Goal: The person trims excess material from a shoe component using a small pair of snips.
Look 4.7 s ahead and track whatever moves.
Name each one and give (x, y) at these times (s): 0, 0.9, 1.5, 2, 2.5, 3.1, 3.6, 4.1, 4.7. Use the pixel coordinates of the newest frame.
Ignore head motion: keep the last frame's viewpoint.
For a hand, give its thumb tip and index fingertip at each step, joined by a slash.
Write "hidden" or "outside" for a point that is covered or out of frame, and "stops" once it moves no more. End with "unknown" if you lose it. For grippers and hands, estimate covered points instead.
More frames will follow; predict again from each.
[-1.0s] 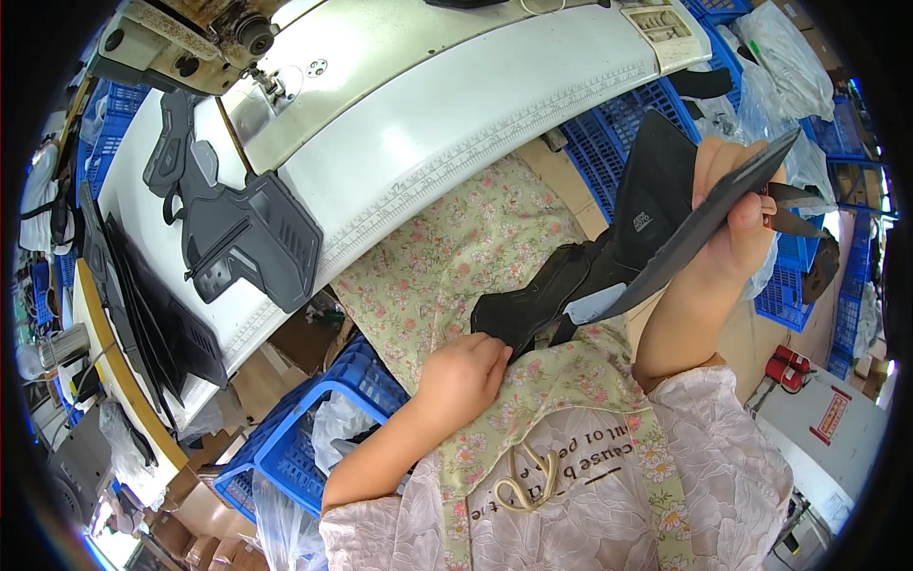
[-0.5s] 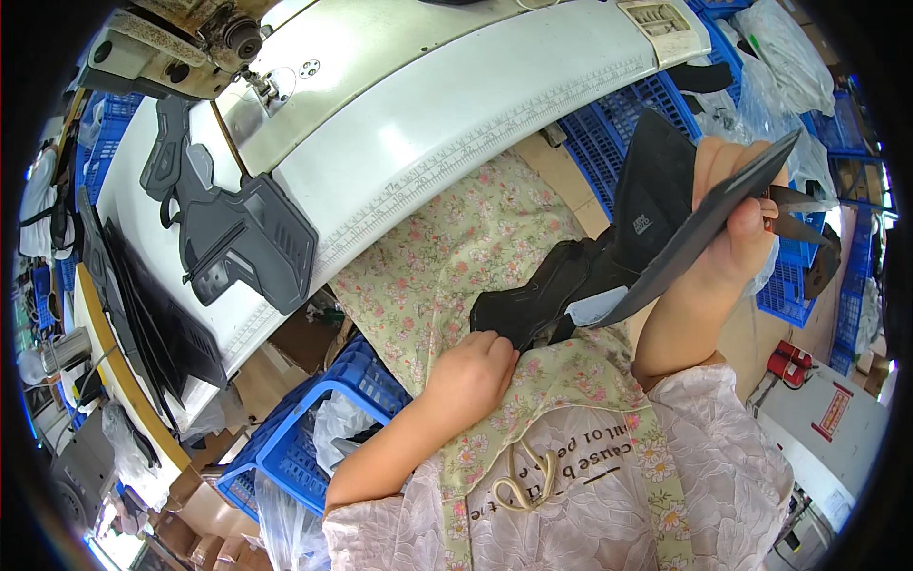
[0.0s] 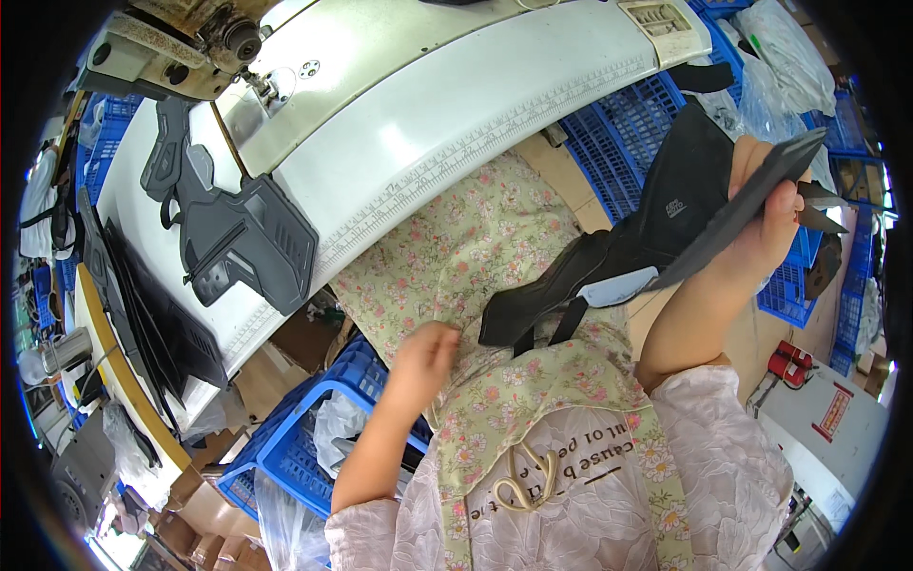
black shoe upper panel: (659, 236) (623, 238) (625, 242) (623, 240) (611, 238) (616, 235) (600, 192) (598, 176) (604, 219)
small thread snips: (809, 206) (783, 175) (782, 187) (783, 181) (765, 172) (765, 172) (725, 119) (724, 116) (750, 160)
left hand: (452, 333)/(449, 340) (472, 345)/(472, 332) (495, 345)/(490, 342) (282, 358)/(279, 368) (511, 321)/(517, 304) (528, 319)/(524, 315) (464, 295)/(463, 292) (490, 288)/(516, 281) (488, 279)/(502, 288)
right hand: (794, 179)/(768, 168) (763, 150)/(732, 145) (764, 170)/(736, 157) (769, 163)/(736, 167) (744, 159)/(710, 155) (741, 157)/(714, 143) (667, 78)/(672, 59) (656, 71)/(666, 58) (684, 121)/(692, 82)

